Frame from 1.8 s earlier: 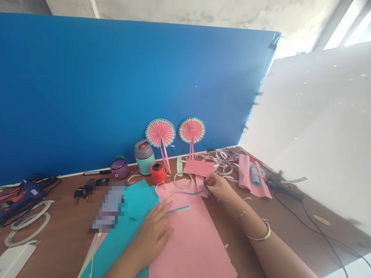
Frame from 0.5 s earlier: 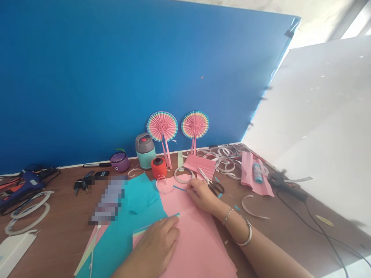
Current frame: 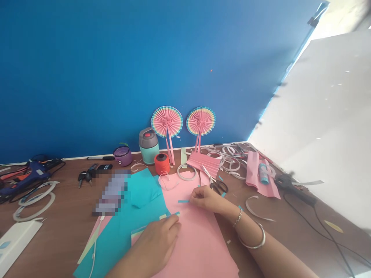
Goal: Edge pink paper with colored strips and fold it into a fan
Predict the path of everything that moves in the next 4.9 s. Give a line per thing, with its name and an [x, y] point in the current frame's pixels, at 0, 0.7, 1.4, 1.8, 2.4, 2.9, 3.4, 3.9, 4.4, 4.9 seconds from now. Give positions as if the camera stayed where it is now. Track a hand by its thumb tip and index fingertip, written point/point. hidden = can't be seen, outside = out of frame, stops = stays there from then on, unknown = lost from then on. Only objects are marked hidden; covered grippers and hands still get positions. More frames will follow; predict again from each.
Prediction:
thin blue paper strip: [185, 202] [185, 209] stops

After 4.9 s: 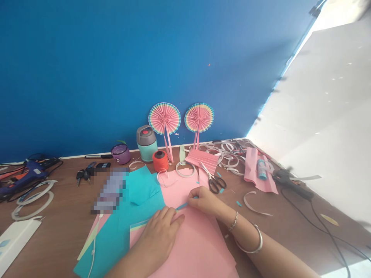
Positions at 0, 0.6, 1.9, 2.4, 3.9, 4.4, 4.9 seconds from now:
left hand: [169, 230]/[184, 220] [170, 230]/[185, 220] [173, 224]/[183, 213] [173, 224]/[181, 212] [174, 223]/[182, 213] [174, 222]/[182, 214] [172, 219]/[180, 206]
right hand: [191, 203]/[192, 206] [191, 203]/[191, 207] [192, 203]/[190, 207] [192, 204]/[189, 207] [199, 203]/[199, 205] [200, 202]/[200, 203] [197, 200]/[200, 204]

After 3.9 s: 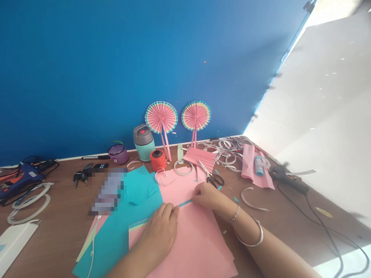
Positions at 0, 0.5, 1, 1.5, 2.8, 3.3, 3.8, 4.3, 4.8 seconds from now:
thin blue paper strip: [185, 203] [186, 204] [186, 203] [186, 201] [184, 199] [182, 196] [182, 207] stops
left hand: [173, 222]/[180, 211] [173, 221]/[180, 212] [171, 218]/[179, 204] [169, 208]/[171, 207] [165, 204]/[166, 209] [165, 202]/[166, 207] [162, 200]/[165, 204] [166, 209]/[177, 204] [166, 208]/[177, 202]
right hand: [198, 201]/[198, 203] [198, 200]/[198, 200] [195, 198]/[198, 201] [196, 194]/[196, 198] [194, 192]/[194, 195] [190, 187]/[191, 190] [196, 175]/[190, 171] [185, 165]/[178, 167] [188, 165]/[180, 162]

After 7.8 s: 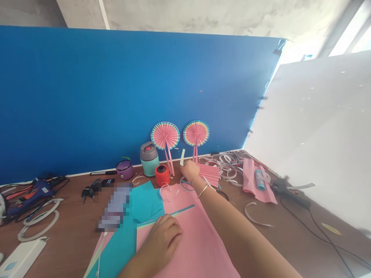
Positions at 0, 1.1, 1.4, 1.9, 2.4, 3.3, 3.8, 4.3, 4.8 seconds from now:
black-handled scissors: [222, 195] [211, 187] [208, 183] [180, 210] [182, 213] [176, 220] stops
wide light green paper strip: [183, 158] [154, 206] [152, 208] [156, 205] [154, 199] [152, 200] [149, 196] stops
left hand: [180, 235]/[185, 240] [168, 208]/[166, 205] [161, 203]/[164, 208] [165, 204]/[167, 212] [160, 203]/[158, 208] [159, 203]/[154, 207] stops
right hand: [184, 168]/[184, 169] [220, 196]/[215, 193] [212, 188]/[208, 181] [174, 218]/[175, 206] [174, 225]/[177, 213] [171, 236]/[175, 224] stops

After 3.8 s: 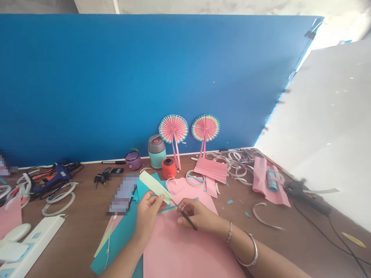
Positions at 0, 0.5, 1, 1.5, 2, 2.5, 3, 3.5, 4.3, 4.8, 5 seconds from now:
left hand: [165, 195]/[159, 196] [166, 195]/[160, 197] [166, 194]/[161, 197] [166, 195]/[161, 198] [166, 195]/[162, 196] [165, 195]/[161, 195] [160, 192]/[159, 201] [161, 192]/[160, 202] [163, 193]/[162, 203] [164, 194]/[164, 203] [166, 196]/[167, 203]

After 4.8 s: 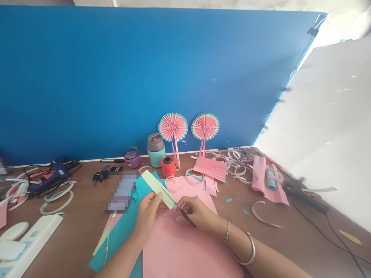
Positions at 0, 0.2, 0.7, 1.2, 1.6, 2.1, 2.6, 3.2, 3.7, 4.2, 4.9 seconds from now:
black-handled scissors: [180, 209] [180, 209] [180, 210] [180, 210] [179, 209] [180, 209] [180, 209] [180, 210] [179, 209] [180, 208] [188, 198]
wide light green paper strip: [158, 189] [159, 190] [160, 192] [161, 195] [162, 196] [164, 198] [167, 201] [169, 204] [171, 206] [174, 210] [157, 193]
left hand: [164, 193]/[163, 202] [165, 194]/[166, 201] [163, 192]/[163, 201] [164, 192]/[165, 200] [165, 194]/[167, 201] [168, 195]/[168, 202] [170, 197]/[168, 207] [171, 200]/[168, 210] [173, 201]/[170, 211] [176, 205]/[174, 215] [162, 192]/[158, 206]
right hand: [177, 223]/[180, 214] [177, 223]/[180, 213] [178, 224]/[180, 215] [179, 224]/[181, 215] [178, 223]/[180, 216] [180, 221]/[179, 215] [181, 220]/[179, 214] [180, 218]/[178, 214] [181, 220]/[179, 214] [180, 219]/[178, 213] [182, 204]/[184, 199]

